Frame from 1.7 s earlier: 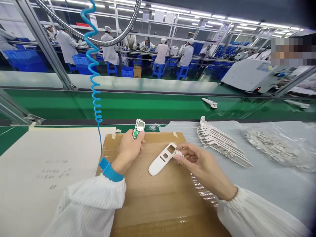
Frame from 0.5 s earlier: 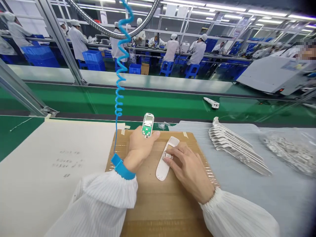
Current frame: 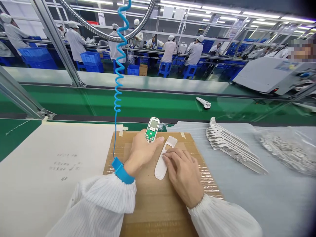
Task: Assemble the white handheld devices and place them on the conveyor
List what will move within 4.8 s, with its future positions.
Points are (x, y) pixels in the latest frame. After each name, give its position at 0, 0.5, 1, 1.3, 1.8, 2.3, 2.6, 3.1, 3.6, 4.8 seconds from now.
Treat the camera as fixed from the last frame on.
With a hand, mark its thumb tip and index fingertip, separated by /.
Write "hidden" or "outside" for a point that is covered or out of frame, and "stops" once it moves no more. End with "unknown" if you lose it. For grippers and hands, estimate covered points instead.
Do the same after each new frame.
white device body with circuit board: (152, 130) (155, 130) (147, 123) (163, 132) (166, 132) (175, 145) (180, 147) (167, 142) (164, 138) (139, 146)
white plastic front cover: (165, 158) (170, 166) (168, 147) (166, 137) (175, 133) (180, 147) (183, 149) (142, 141) (166, 139) (141, 147)
left hand: (164, 137)/(155, 140) (163, 138)/(156, 139) (151, 123)/(149, 130) (162, 135)/(156, 130) (165, 135)/(157, 129) (175, 153)/(174, 139) (181, 158)/(174, 143) (175, 144)/(168, 132) (170, 139)/(168, 131) (169, 136)/(168, 136)
right hand: (167, 155)/(164, 157) (164, 155)/(163, 149) (171, 129)/(157, 135) (178, 131)/(164, 133) (179, 130)/(165, 129) (186, 126)/(177, 128) (188, 124)/(186, 136) (176, 127)/(168, 134) (169, 132)/(164, 130) (168, 134)/(165, 136)

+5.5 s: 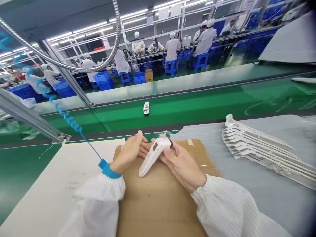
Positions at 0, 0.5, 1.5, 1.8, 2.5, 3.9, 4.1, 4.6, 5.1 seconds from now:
white device body with circuit board: (156, 153) (165, 146) (171, 151) (170, 149) (157, 167) (137, 188) (137, 188) (133, 185) (155, 147)
white plastic front cover: (152, 154) (162, 147) (170, 152) (169, 150) (155, 169) (138, 187) (137, 187) (134, 184) (156, 148)
white device body with circuit board: (146, 108) (144, 105) (131, 140) stops
left hand: (143, 131)/(148, 143) (146, 113)/(142, 108) (177, 150)/(171, 150) (174, 147)/(169, 159) (158, 141)/(164, 154) (150, 184)/(151, 173) (153, 188)/(151, 178) (149, 182)/(149, 176) (157, 154)/(157, 145)
right hand: (166, 144)/(159, 140) (171, 138)/(164, 137) (175, 134)/(164, 137) (175, 135)/(161, 141) (161, 149)/(156, 143) (148, 187)/(142, 174) (147, 190)/(144, 177) (145, 188)/(144, 177) (172, 128)/(165, 132)

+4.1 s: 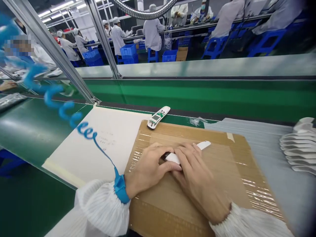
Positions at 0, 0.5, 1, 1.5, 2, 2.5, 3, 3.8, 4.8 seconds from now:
white device body with circuit board: (173, 158) (163, 152) hidden (238, 107) (224, 110) (145, 81) (112, 80) stops
white plastic front cover: (174, 157) (164, 152) hidden (236, 109) (224, 110) (145, 81) (112, 80) stops
white device body with circuit board: (159, 117) (159, 117) (159, 117) (159, 117) (159, 117) (159, 117) (172, 109) (171, 121) (179, 128)
left hand: (181, 165)/(180, 155) (178, 159)/(176, 153) (192, 136)/(192, 127) (199, 133)/(201, 133) (193, 123)/(195, 135) (142, 88)/(141, 90) (180, 115)/(175, 108) (171, 107)/(170, 111) (181, 130)/(176, 135)
right hand: (172, 164)/(171, 153) (170, 162)/(170, 153) (224, 112)/(214, 114) (223, 117)/(214, 114) (205, 123)/(196, 120) (203, 126)/(197, 123) (200, 127)/(197, 121) (191, 131)/(188, 128) (219, 120)/(219, 123)

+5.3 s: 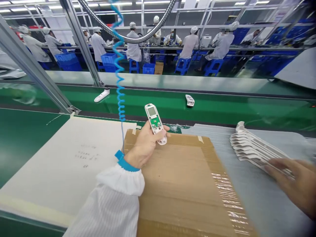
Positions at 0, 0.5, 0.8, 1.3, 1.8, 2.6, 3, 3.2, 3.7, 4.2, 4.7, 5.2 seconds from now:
white device body with circuit board: (155, 122) (159, 127) (156, 126) (171, 127) (183, 134) (174, 136) (174, 136) (170, 134) (118, 101) (111, 100) stops
white plastic front cover: hidden hidden (170, 130) (175, 132) (185, 137) (174, 139) (174, 136) (168, 134) (118, 101) (111, 100) stops
white device body with circuit board: (190, 100) (190, 100) (190, 100) (190, 100) (190, 100) (190, 100) (190, 100) (190, 100) (190, 100) (160, 91) (184, 119) (169, 136)
left hand: (167, 129)/(162, 125) (170, 131)/(166, 133) (170, 130)/(164, 134) (168, 130)/(169, 125) (183, 145)/(180, 136) (183, 140)/(178, 130) (169, 131)/(167, 131) (166, 126)/(166, 140) (124, 98)/(121, 98) (149, 99)/(145, 102) (151, 110)/(146, 111) (170, 145)/(170, 133)

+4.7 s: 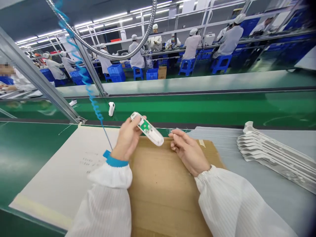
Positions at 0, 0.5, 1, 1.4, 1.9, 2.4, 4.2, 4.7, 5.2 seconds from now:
white device body with circuit board: (147, 128) (161, 141) (160, 141) (141, 134) (138, 131) (126, 130) (141, 132) (145, 134) (147, 135)
left hand: (145, 117)/(142, 117) (167, 150)/(168, 138) (164, 144)/(167, 141) (156, 135)/(155, 131) (153, 139)/(152, 132) (145, 134)/(143, 131) (158, 133)/(157, 128) (155, 127)/(163, 132) (158, 128)/(163, 135)
right hand: (174, 133)/(173, 131) (169, 142)/(171, 147) (172, 140)/(172, 146) (183, 128)/(182, 131) (170, 124)/(169, 129) (177, 127)/(178, 131) unknown

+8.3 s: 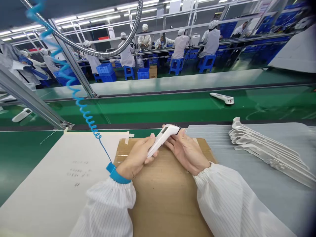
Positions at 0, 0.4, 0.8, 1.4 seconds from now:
white device body with circuit board: (162, 139) (134, 113) (128, 108) (120, 108)
white plastic front cover: (161, 138) (134, 113) (128, 108) (120, 108)
left hand: (157, 134)/(158, 145) (131, 115)/(132, 114) (132, 121)/(133, 120) (145, 137)/(146, 135)
right hand: (182, 126)/(169, 127) (177, 128)/(170, 128) (174, 130)/(170, 129) (172, 130)/(169, 129)

